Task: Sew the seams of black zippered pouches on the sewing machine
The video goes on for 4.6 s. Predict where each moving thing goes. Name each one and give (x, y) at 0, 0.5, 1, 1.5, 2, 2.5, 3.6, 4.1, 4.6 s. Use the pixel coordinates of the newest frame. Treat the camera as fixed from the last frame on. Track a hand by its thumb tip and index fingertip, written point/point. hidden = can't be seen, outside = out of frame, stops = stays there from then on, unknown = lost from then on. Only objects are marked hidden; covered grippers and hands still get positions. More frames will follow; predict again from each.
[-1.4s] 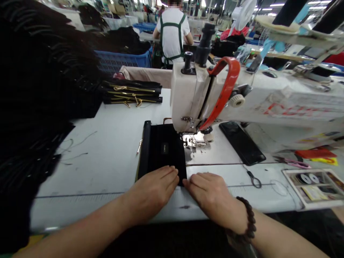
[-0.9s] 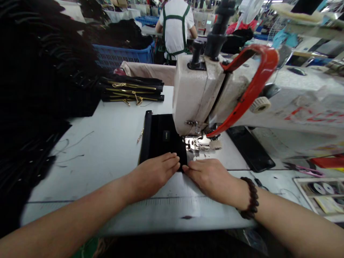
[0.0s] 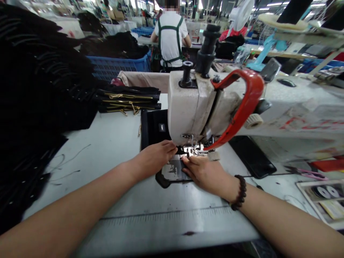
black pouch with gold zipper: (160, 131) (159, 130) (143, 164) (145, 174) (146, 179) (149, 184) (151, 161) (149, 150) (149, 146)
left hand: (171, 154)/(178, 150) (171, 153)/(177, 148) (179, 181)/(178, 177) (185, 188)/(187, 177) (175, 193)/(180, 183) (171, 198)/(185, 187) (173, 174)/(182, 165) (170, 162)/(181, 156) (170, 159)/(181, 151)
right hand: (185, 169)/(183, 157) (185, 169)/(182, 158) (189, 168)/(184, 159) (191, 170)/(185, 161) (193, 198)/(192, 168) (196, 197)/(195, 186) (194, 174)/(191, 166) (189, 171)/(189, 153) (203, 188)/(206, 180)

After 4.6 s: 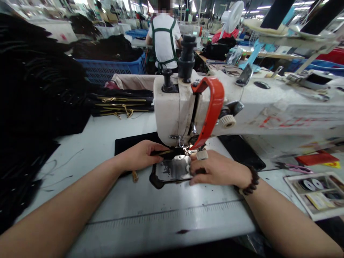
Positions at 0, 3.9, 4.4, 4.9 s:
black pouch with gold zipper: (142, 148) (143, 148) (140, 159) outside
left hand: (163, 160)/(175, 152) (168, 162)/(176, 156) (162, 175)/(172, 169) (56, 253)/(113, 176)

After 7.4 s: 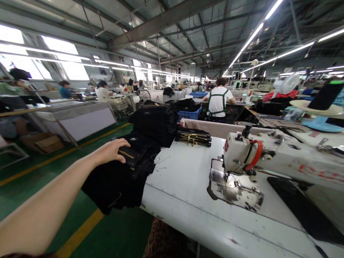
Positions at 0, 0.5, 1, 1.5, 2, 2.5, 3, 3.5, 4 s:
black pouch with gold zipper: (117, 169) (107, 161) (176, 162) (232, 231) (232, 252) (243, 255) outside outside outside
left hand: (126, 160)/(130, 147) (115, 139)/(109, 139) (190, 171)/(181, 162) (241, 209)/(236, 195) (257, 233)/(247, 201) (265, 226)/(247, 207) (264, 223)/(248, 208) (269, 229)/(253, 210) (262, 220)/(250, 204)

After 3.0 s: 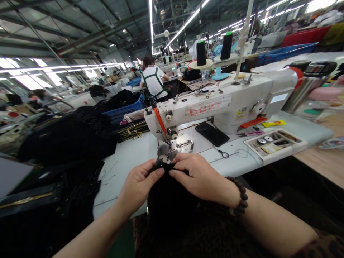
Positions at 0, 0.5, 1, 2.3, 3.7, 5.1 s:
black pouch with gold zipper: (169, 201) (171, 200) (169, 203) (165, 189) (142, 180) (154, 159)
left hand: (165, 170)/(167, 164) (166, 172)/(168, 164) (162, 169)/(166, 160) (168, 164)/(168, 161) (154, 153)/(149, 158) (164, 140)/(166, 140)
right hand: (169, 172)/(172, 179) (170, 168)/(174, 171) (167, 168)/(173, 171) (167, 162)/(171, 165) (166, 176)/(166, 173) (172, 157)/(171, 160)

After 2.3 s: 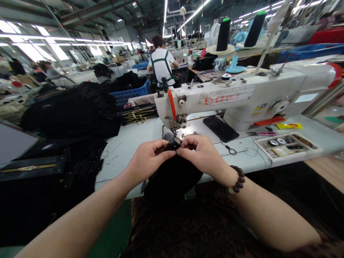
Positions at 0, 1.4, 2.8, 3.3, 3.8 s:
black pouch with gold zipper: (172, 176) (146, 164) (157, 145) stops
left hand: (177, 151)/(176, 149) (160, 139)/(154, 144) (170, 128)/(171, 128) (173, 130)/(175, 129) (173, 130)/(177, 129)
right hand: (177, 150)/(179, 153) (172, 163)/(170, 161) (177, 146)/(174, 149) (181, 151)/(177, 150) (179, 151)/(175, 148)

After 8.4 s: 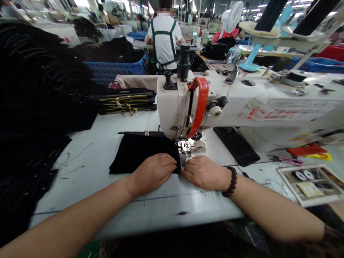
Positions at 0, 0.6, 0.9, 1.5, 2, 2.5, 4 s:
black pouch with gold zipper: (146, 153) (145, 153) (144, 152) (145, 153) (145, 153) (145, 153) (145, 136)
left hand: (174, 171)/(177, 168) (172, 171)/(176, 169) (172, 173)/(175, 171) (174, 174)/(176, 172) (173, 172)/(175, 171) (172, 176)/(176, 172) (172, 153)/(174, 151)
right hand: (183, 176)/(184, 170) (183, 171)/(179, 165) (181, 176)/(183, 171) (187, 170)/(184, 167) (182, 175)/(182, 171) (183, 178)/(184, 176) (182, 160)/(176, 152)

